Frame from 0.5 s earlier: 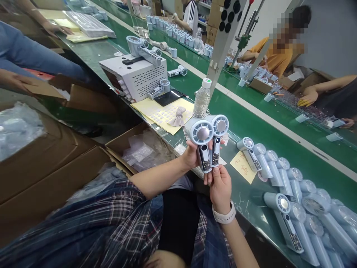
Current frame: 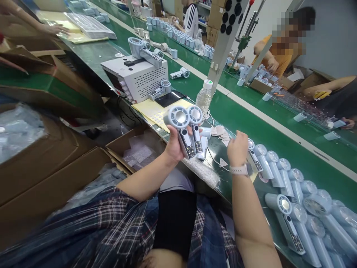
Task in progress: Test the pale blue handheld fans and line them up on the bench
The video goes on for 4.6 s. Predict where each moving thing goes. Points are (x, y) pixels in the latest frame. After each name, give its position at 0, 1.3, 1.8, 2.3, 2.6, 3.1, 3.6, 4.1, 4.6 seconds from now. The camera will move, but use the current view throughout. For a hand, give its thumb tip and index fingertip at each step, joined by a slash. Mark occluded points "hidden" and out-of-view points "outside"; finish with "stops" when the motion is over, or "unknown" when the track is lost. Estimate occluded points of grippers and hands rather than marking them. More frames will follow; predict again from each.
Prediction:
pale blue handheld fan: (181, 128) (200, 148) (191, 143) (204, 142) (209, 142) (213, 148) (211, 148) (211, 152) (209, 150)
pale blue handheld fan: (196, 125) (214, 151) (208, 145) (229, 154) (242, 163) (238, 161) (236, 163) (232, 164) (231, 163)
small whitish wiping cloth: (221, 134) (219, 148) (230, 141) (229, 139) stops
left hand: (166, 119)/(188, 134) (186, 139)/(201, 160) (179, 131)/(196, 153) unknown
right hand: (230, 139)/(231, 133) (208, 153)/(213, 144) (224, 143)/(225, 134) (214, 180)/(217, 162) (230, 175)/(230, 167) (227, 172)/(228, 164) (227, 173)/(226, 166) (226, 172)/(224, 168) (224, 171)/(224, 166)

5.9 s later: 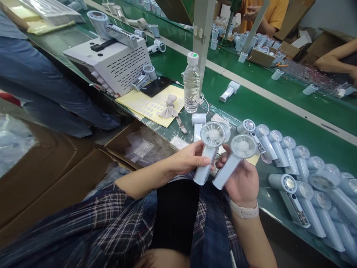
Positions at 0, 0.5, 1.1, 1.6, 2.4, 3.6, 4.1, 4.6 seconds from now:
pale blue handheld fan: (209, 149) (210, 147) (216, 150) (215, 150) (213, 156) (196, 140) (158, 147) (198, 127)
pale blue handheld fan: (237, 158) (237, 160) (238, 157) (233, 158) (242, 161) hidden outside (310, 178)
left hand: (212, 162)/(216, 147) (208, 150)/(213, 148) (211, 159)/(208, 147) (213, 147)/(207, 148) (212, 166)/(213, 151) (205, 125)/(200, 110) (180, 127)/(173, 87) (202, 122)/(197, 108)
right hand: (242, 156)/(227, 150) (246, 158)/(228, 157) (242, 154)/(235, 149) (234, 155)/(230, 151) (227, 167)/(236, 154) unknown

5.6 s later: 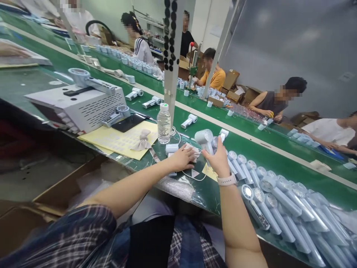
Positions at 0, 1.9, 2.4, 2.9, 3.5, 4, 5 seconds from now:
pale blue handheld fan: (204, 139) hidden (190, 147) stops
pale blue handheld fan: (213, 145) hidden (200, 148) stops
pale blue handheld fan: (190, 121) (178, 145) (173, 163) (148, 152) (142, 153) (135, 154) (137, 154)
pale blue handheld fan: (223, 135) (200, 137) (183, 168) (167, 147) (165, 146) (163, 149) (162, 150)
white charging cable: (195, 178) (195, 178) (197, 179) (177, 181) (162, 183) (168, 183) (165, 183)
left hand: (192, 167)/(193, 158) (174, 155)/(186, 156) (172, 163)/(179, 168) (140, 151)/(165, 155) (138, 156)/(166, 159) (128, 155)/(160, 161) (133, 154)/(162, 161)
right hand: (202, 152)/(216, 138) (186, 160)/(191, 151) (201, 169)/(201, 169) (178, 184)/(177, 184) (169, 183)/(167, 195) (175, 182)/(174, 197) (175, 181)/(174, 195)

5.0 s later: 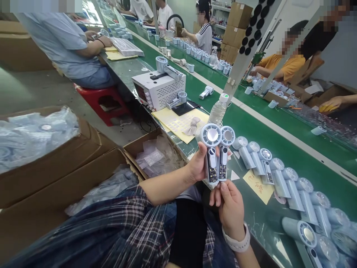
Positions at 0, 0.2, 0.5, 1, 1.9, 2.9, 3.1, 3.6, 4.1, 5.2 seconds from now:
pale blue handheld fan: (211, 147) (214, 155) (208, 149) (228, 172) (227, 165) (225, 166) (223, 164) (225, 165) (235, 185) (246, 183)
pale blue handheld fan: (225, 147) (228, 150) (224, 143) (249, 169) (251, 181) (246, 181) (247, 181) (252, 182) (303, 259) (268, 214)
white charging cable: (221, 183) (223, 185) (222, 183) hidden hidden hidden hidden hidden hidden (245, 194)
left hand: (199, 142)/(217, 157) (202, 155)/(219, 163) (195, 145)/(218, 150) (223, 176)/(225, 162) (226, 185)/(230, 173) (228, 180)/(226, 178) (226, 178)/(224, 173) (230, 178)/(226, 174) (253, 211)/(248, 198) (252, 196)/(244, 188)
right hand: (223, 181)/(219, 193) (224, 181)/(219, 195) (230, 185)/(223, 193) (232, 197)/(240, 176) (241, 192)/(237, 183) (242, 189)/(235, 185) (244, 190)/(236, 184) (248, 188)/(241, 182) (261, 227)/(274, 219) (274, 212)/(259, 211)

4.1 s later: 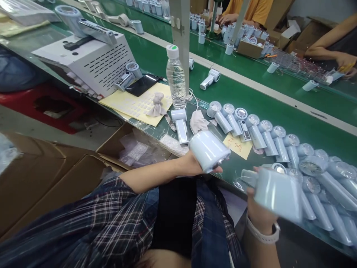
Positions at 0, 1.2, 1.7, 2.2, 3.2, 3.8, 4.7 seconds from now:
pale blue handheld fan: (208, 151) (217, 147) (222, 149) (218, 152) (195, 128) (220, 168) (246, 151)
pale blue handheld fan: (274, 192) (241, 167) (244, 162) (238, 161) hidden hidden (264, 159)
left hand: (226, 170)/(224, 159) (219, 157)/(217, 152) (217, 159)/(215, 146) (216, 158)/(211, 150) (189, 144)/(191, 107) (223, 176)/(218, 139) (181, 126)/(173, 111)
right hand: (240, 179)/(251, 169) (247, 164)/(233, 168) (253, 163)/(245, 152) (242, 159)/(234, 153) unknown

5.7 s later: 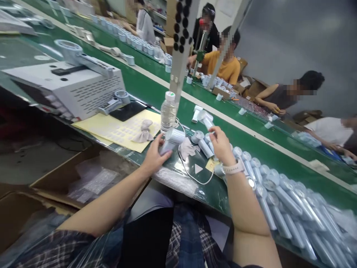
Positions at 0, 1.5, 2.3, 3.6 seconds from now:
pale blue handheld fan: (172, 140) (164, 154) (150, 157) (169, 178)
pale blue handheld fan: (207, 121) (178, 155) (165, 157) (186, 173)
white charging cable: (196, 179) (182, 181) (184, 180) hidden
left hand: (172, 152)/(164, 136) (146, 146)/(175, 153) (131, 147)/(168, 159) (141, 177)/(176, 183)
right hand: (211, 134)/(207, 132) (181, 186)/(178, 187) (181, 182)/(177, 197) (200, 176)/(207, 159)

